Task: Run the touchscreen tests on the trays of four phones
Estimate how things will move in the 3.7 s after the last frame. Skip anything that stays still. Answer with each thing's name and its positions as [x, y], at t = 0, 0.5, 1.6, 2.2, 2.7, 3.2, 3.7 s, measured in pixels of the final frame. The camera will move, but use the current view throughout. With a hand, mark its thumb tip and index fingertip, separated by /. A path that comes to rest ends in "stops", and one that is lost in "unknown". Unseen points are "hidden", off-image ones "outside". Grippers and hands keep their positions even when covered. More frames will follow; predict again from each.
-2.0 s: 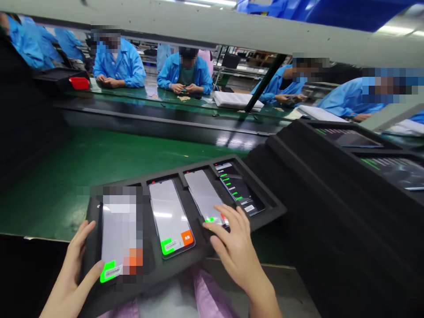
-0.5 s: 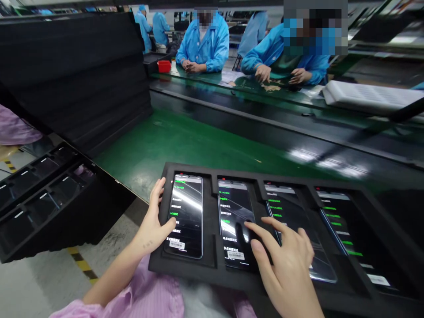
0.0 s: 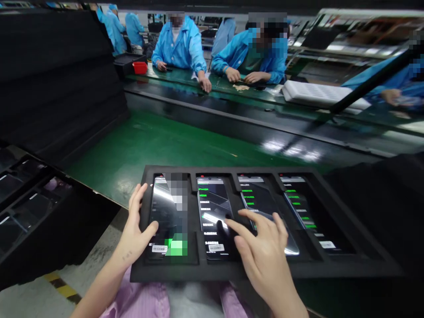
left hand: [155, 217]/[145, 186] [157, 211]/[143, 184] [160, 235]/[152, 203] [161, 234]/[153, 202] [153, 230]/[151, 203] [142, 222]/[151, 209] [141, 221]/[156, 212]
right hand: [242, 235]/[228, 223] [294, 238]/[268, 233] [306, 265]/[271, 250] [293, 257]/[267, 251] [291, 262]/[262, 251] [239, 261]/[220, 243] [231, 231]/[221, 220]

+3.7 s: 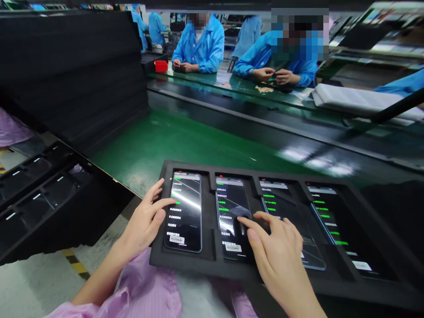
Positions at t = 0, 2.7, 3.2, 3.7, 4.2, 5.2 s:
right hand: [253, 233]/[240, 221] outside/[361, 246] [421, 258]/[358, 237] [397, 254]/[342, 237] [340, 242]/[298, 232] [419, 243]/[354, 242]

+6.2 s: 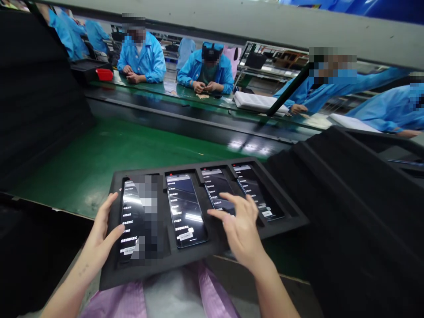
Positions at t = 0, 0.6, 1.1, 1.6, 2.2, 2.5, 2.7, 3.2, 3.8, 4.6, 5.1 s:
left hand: [120, 217]/[115, 195] [126, 226]/[119, 197] [126, 221]/[118, 197] [126, 219]/[118, 196] [131, 233]/[109, 199] [125, 231]/[112, 200] [124, 231]/[112, 202] [121, 236]/[115, 204] [120, 226]/[115, 204] unknown
right hand: [226, 216]/[207, 211] [255, 217]/[235, 205] [297, 218]/[273, 205] [285, 211]/[266, 200] [283, 222]/[262, 212] [246, 229]/[228, 220] [229, 232]/[210, 224] [201, 243]/[186, 227] [234, 228]/[213, 221] [206, 236]/[193, 226] [252, 223]/[232, 215]

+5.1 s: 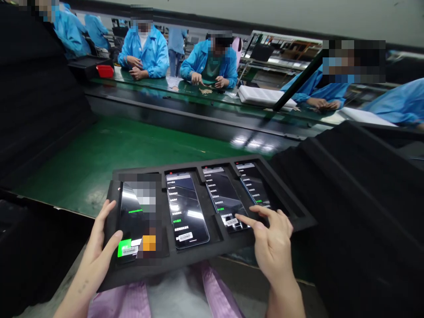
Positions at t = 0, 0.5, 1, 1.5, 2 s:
left hand: [119, 223]/[114, 203] [120, 223]/[115, 203] [122, 225]/[115, 202] [127, 236]/[119, 205] [126, 234]/[120, 205]
right hand: [254, 224]/[234, 215] [288, 217]/[268, 205] [305, 227]/[281, 215] [290, 225]/[270, 215] [295, 226]/[274, 213]

